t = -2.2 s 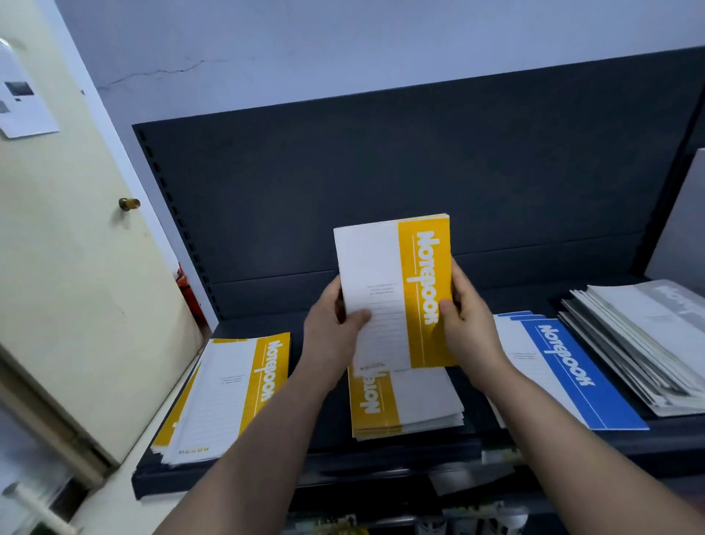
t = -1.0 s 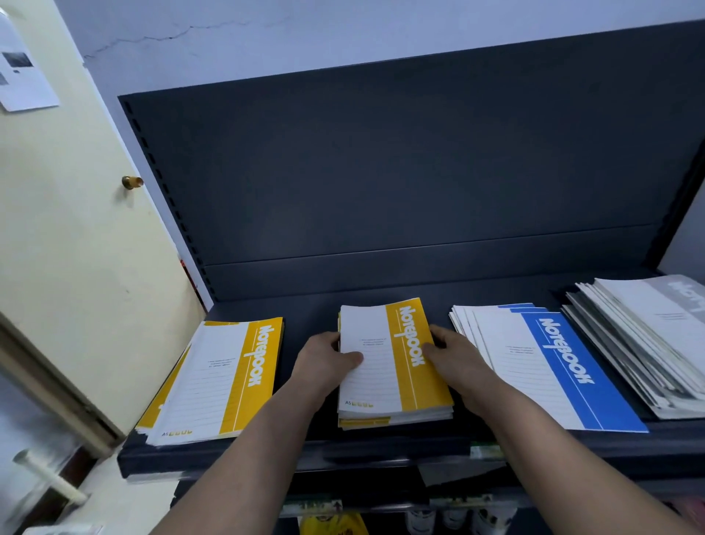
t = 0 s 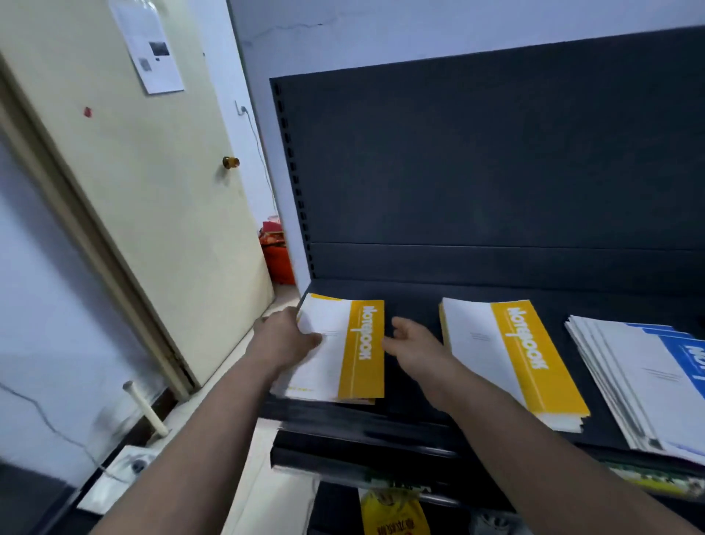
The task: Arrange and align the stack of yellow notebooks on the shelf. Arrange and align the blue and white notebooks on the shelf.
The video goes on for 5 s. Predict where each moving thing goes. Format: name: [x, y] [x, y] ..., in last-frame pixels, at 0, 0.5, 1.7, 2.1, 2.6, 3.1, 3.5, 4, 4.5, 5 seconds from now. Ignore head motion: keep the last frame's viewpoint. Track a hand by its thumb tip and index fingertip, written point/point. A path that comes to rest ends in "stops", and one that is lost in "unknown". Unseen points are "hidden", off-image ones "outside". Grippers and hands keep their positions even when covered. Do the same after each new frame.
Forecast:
stack of blue and white notebooks: [655, 384] [655, 384] [634, 389] [616, 385] [627, 376] [669, 324] [664, 324] [638, 364] [633, 390] [637, 391]
left hand: [317, 330]/[297, 318] [302, 347]/[297, 340] [647, 362]/[614, 350] [639, 368]/[607, 357] [642, 357]/[624, 343] [653, 329]/[665, 297] [653, 331]/[659, 301] [633, 353]/[610, 337] [623, 373]/[585, 340] [625, 359]/[600, 324]
right hand: [379, 337]/[385, 322] [343, 350]/[342, 339] outside [692, 408]/[691, 375] [690, 384]/outside outside outside outside outside/[700, 357] outside/[695, 342]

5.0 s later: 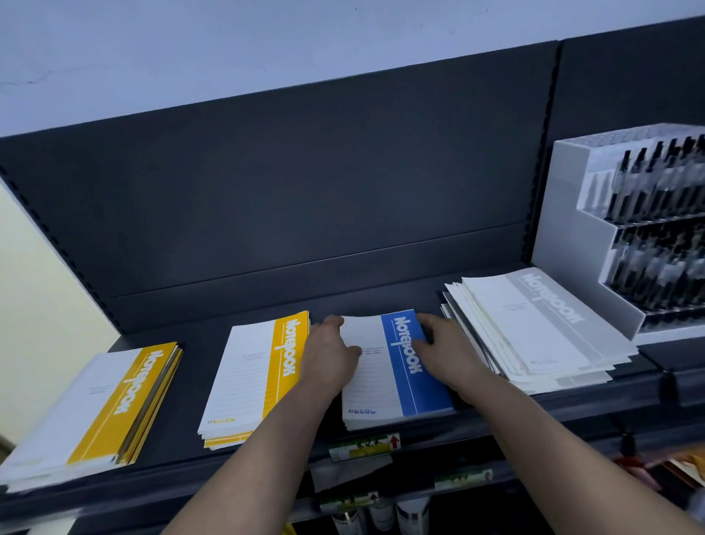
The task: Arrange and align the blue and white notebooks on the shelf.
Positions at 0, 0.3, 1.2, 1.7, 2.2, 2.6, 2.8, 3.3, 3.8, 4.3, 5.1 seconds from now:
stack of yellow and white notebooks: [257, 373] [257, 373] [257, 373] [257, 373] [257, 373] [257, 373] [257, 373] [257, 373] [257, 373] [253, 374] [206, 388]
stack of yellow and white notebooks: [94, 410] [94, 410] [94, 410] [94, 410] [94, 410] [101, 409] [99, 408] [73, 418] [65, 419] stops
bunch of gray and white notebooks: [542, 321] [542, 321] [517, 322] [514, 312] stops
left hand: [358, 346]/[345, 321] [405, 318]/[395, 301] [484, 331]/[482, 331] [380, 315]/[386, 309] [170, 373]/[172, 360] [48, 427]/[41, 400] [21, 449]/[36, 437] outside/[10, 437] [189, 378]/[186, 363] [198, 381]/[211, 367] [207, 366]/[219, 350]
right hand: [413, 340]/[409, 318] [472, 311]/[465, 287] [549, 328]/[569, 313] [428, 316]/[422, 289] [231, 372]/[226, 343] [119, 418]/[119, 405] [116, 419]/[120, 411] [92, 434]/[88, 436] [245, 363]/[257, 331] [274, 374]/[288, 346] [245, 368]/[262, 338]

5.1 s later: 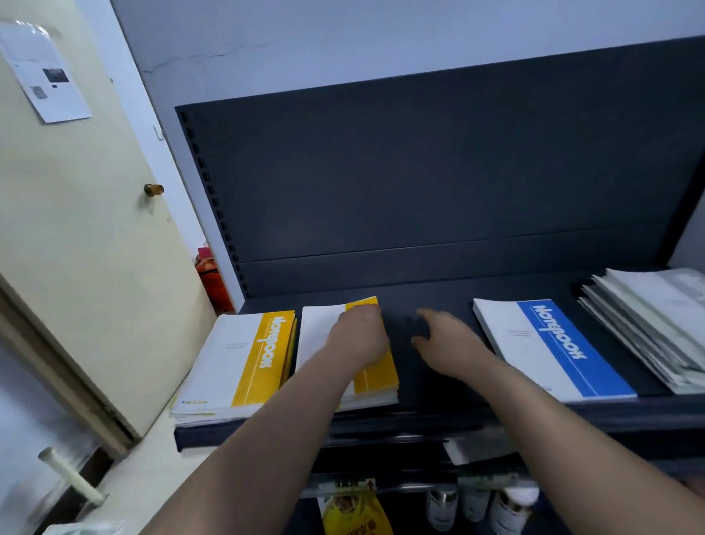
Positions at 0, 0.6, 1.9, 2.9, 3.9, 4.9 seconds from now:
stack of yellow and white notebooks: [345, 353] [318, 347] stops
stack of blue and white notebooks: [545, 349] [535, 349] [466, 349] [468, 358] stops
bunch of gray and white notebooks: [666, 311] [666, 311] [666, 311] [704, 313] outside outside
left hand: [375, 328]/[376, 316] [516, 349]/[502, 319] [453, 328]/[454, 306] [704, 322]/[692, 316] outside/[691, 302] [695, 288]/outside
right hand: [414, 334]/[419, 309] [561, 362]/[554, 335] [501, 339]/[501, 321] outside outside outside

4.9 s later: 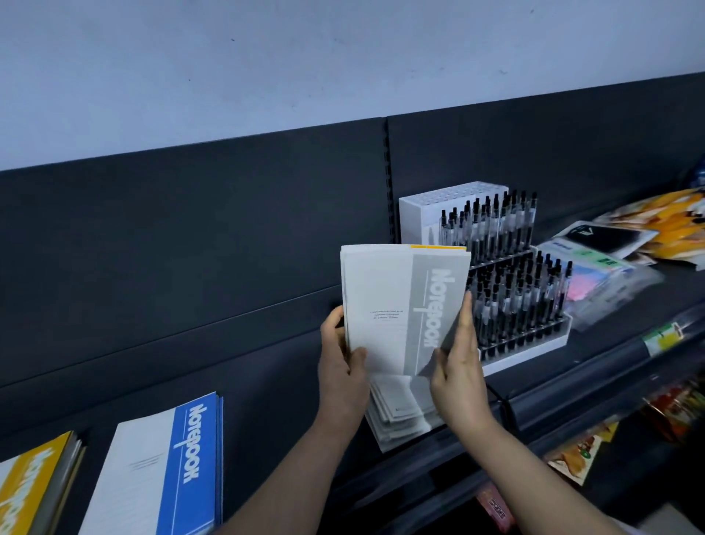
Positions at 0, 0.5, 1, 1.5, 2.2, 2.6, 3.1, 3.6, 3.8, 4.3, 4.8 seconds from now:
bunch of gray and white notebooks: [404, 310] [397, 319] [364, 343] [343, 358] [163, 408] [37, 458] [44, 445] [82, 440] [156, 415] [293, 367] [288, 365]
single yellow and white notebook: [436, 247] [427, 257] hidden hidden [64, 442] outside outside outside stops
left hand: [358, 353]/[349, 305] [359, 357]/[356, 320] [330, 355]/[335, 361] [292, 362]/[292, 369] outside outside outside [8, 454]/[16, 459] [120, 449]/[116, 416] [257, 407]/[255, 377] [263, 403]/[241, 356]
right hand: [439, 352]/[470, 291] [438, 358]/[456, 297] [416, 365]/[406, 307] [388, 372]/[381, 325] [220, 410]/[217, 368] [108, 450]/[110, 412] [108, 460]/[114, 412] [161, 445]/[163, 388] [216, 419]/[215, 364] [333, 389]/[335, 358] [336, 376]/[335, 336]

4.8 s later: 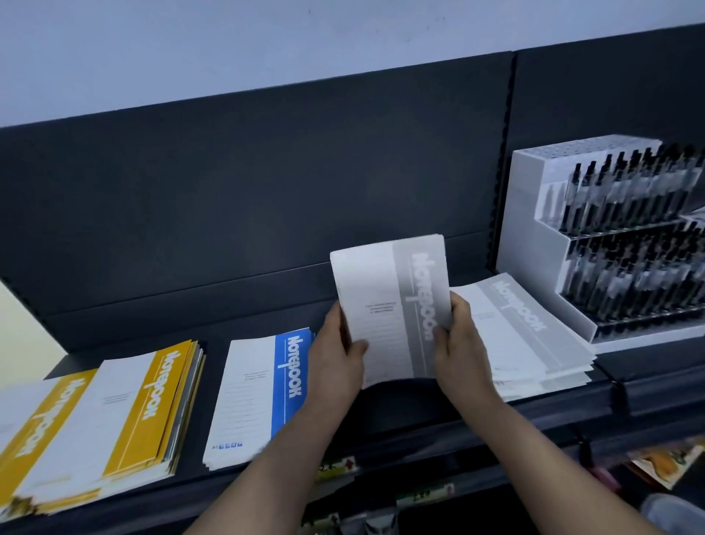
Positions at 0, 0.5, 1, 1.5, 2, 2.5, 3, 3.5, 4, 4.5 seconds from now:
bunch of gray and white notebooks: [392, 310] [388, 362] [382, 370] [383, 364] stops
bunch of gray and white notebooks: [520, 331] [520, 331] [520, 331] [520, 331] [503, 329] [503, 325] [500, 300] [504, 292] [499, 291] [477, 288]
left hand: [362, 342]/[344, 296] [349, 372]/[347, 363] [347, 377]/[344, 365] [434, 344]/[441, 341] [444, 335]/[459, 329] [481, 323]/[465, 320] [466, 311]/[469, 303] [457, 317]/[455, 290] [455, 316]/[458, 286] [435, 320]/[428, 268]
right hand: [438, 327]/[440, 289] [424, 356]/[425, 320] [418, 366]/[407, 354] [520, 347]/[500, 327] [532, 351]/[529, 314] [532, 355]/[528, 316] [541, 326]/[567, 274] [536, 325]/[582, 262] [538, 315]/[582, 263] [520, 305]/[553, 247]

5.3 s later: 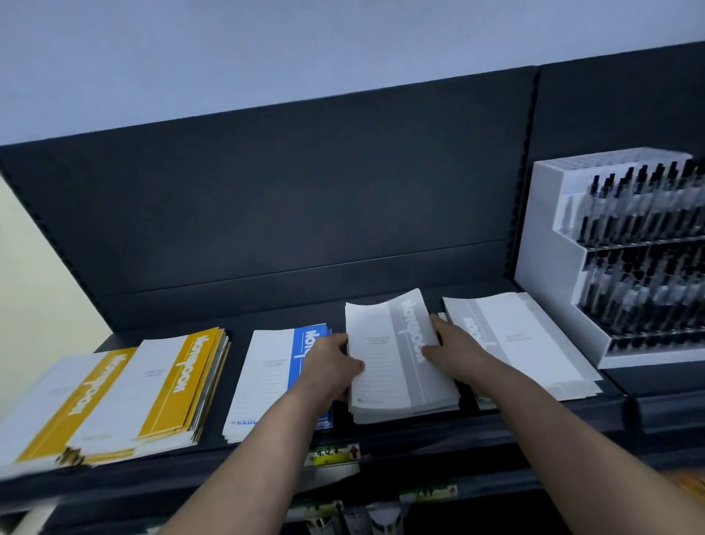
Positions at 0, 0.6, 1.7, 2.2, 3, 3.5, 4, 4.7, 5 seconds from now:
bunch of gray and white notebooks: [518, 342] [518, 342] [508, 344] [509, 344] [520, 339] [524, 297] [523, 319] [529, 313] [529, 314]
left hand: [356, 366]/[366, 349] [358, 369]/[363, 359] [464, 345]/[464, 348] [477, 339]/[471, 334] [498, 341]/[493, 331] [475, 318]/[476, 289] [494, 330]/[478, 291] [488, 314]/[493, 290] [485, 322]/[477, 275]
right hand: [423, 344]/[425, 315] [425, 351]/[432, 353] [537, 373]/[532, 353] [536, 374]/[537, 362] [550, 373]/[550, 332] [570, 315]/[620, 264] [541, 333]/[606, 286] [566, 321]/[613, 265] [568, 336]/[613, 281]

